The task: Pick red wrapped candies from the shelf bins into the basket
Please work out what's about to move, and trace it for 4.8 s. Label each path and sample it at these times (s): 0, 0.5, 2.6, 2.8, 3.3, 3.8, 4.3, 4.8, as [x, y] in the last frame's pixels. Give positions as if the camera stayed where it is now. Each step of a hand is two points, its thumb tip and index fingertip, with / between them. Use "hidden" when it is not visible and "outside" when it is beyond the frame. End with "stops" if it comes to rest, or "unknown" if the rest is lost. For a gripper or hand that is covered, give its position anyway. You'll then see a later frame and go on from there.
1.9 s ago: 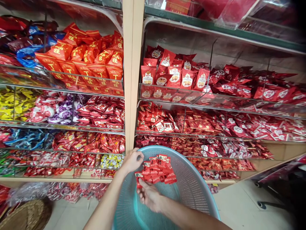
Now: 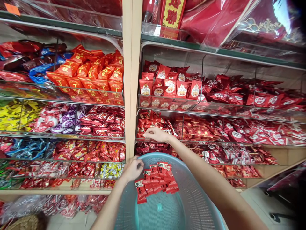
red wrapped candy: [148, 139] [151, 167] hidden hidden [140, 180] hidden hidden hidden
right hand: [142, 135]/[145, 138] [151, 155]/[151, 160] unknown

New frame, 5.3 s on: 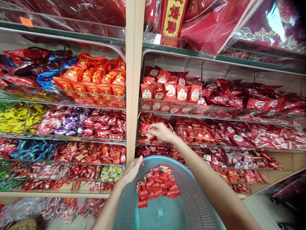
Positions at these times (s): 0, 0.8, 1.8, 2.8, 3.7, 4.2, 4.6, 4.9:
red wrapped candy: [146, 129] [148, 177] hidden hidden hidden hidden hidden hidden
red wrapped candy: hidden hidden hidden hidden [149, 133] [156, 157] [149, 173] [149, 174]
right hand: [149, 132]/[149, 134] [151, 174]/[148, 170] [144, 173]/[141, 173] [142, 143]/[147, 141] [147, 132]/[148, 135] [158, 150]/[154, 154] [153, 165]/[155, 169] [154, 166]/[155, 170]

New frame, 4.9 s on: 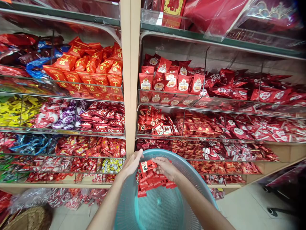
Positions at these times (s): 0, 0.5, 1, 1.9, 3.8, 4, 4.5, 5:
right hand: [153, 159]/[154, 163] [150, 166]/[152, 170] [149, 173]/[152, 176] [156, 130]/[157, 130] unknown

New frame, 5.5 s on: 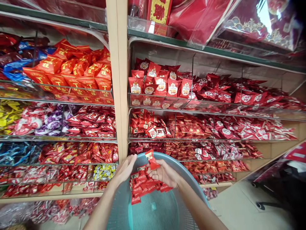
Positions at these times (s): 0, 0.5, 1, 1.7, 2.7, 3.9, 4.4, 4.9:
red wrapped candy: [152, 160] [143, 166] [141, 169] [142, 172] hidden hidden hidden hidden
right hand: [154, 159]/[149, 168] [148, 164]/[142, 172] [142, 175]/[140, 180] [152, 167]/[152, 172] [158, 135]/[160, 124] [162, 128]/[160, 124] [162, 125]/[161, 123] [162, 127]/[163, 116]

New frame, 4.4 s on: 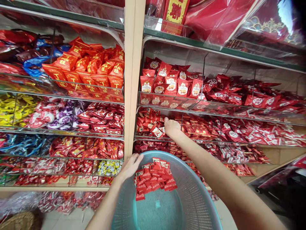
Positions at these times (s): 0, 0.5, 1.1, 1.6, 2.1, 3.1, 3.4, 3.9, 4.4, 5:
bunch of red wrapped candies: hidden [172, 128] [172, 142] [155, 164] [150, 163] [150, 160] [150, 162] [156, 159] [156, 158] [151, 161]
left hand: [142, 156]/[142, 161] [142, 156]/[142, 161] [142, 155]/[142, 162] [142, 154]/[143, 160] [147, 165]/[143, 168] [141, 155]/[143, 156] [140, 153]/[141, 156] [150, 164]/[155, 159] [149, 160]/[151, 152] [150, 155]/[149, 150]
right hand: [169, 125]/[167, 122] [169, 126]/[171, 116] [169, 137]/[166, 127] [157, 158]/[157, 150] [150, 157]/[155, 154] [155, 155]/[158, 153] [154, 157]/[157, 153] [162, 150]/[157, 150] [160, 152]/[159, 150] [157, 155]/[157, 148]

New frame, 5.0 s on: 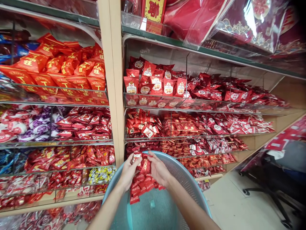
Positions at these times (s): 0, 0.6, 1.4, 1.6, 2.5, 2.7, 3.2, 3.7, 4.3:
bunch of red wrapped candies: [143, 164] [145, 164] [147, 165] [146, 164] [146, 161] [147, 161] [149, 160] [153, 158] [160, 121]
left hand: [141, 158]/[140, 152] [143, 159]/[142, 157] [150, 164]/[145, 154] [150, 163]/[145, 155] [147, 162]/[145, 152] [148, 162]/[146, 152] [149, 163]/[147, 154] [136, 162]/[135, 149] [136, 164]/[134, 153]
right hand: [148, 156]/[149, 150] [152, 156]/[155, 150] [156, 159]/[156, 148] [148, 156]/[151, 147] [159, 151]/[156, 146] [156, 154]/[153, 150] [149, 159]/[145, 156] [152, 156]/[150, 153] [157, 124]/[161, 118]

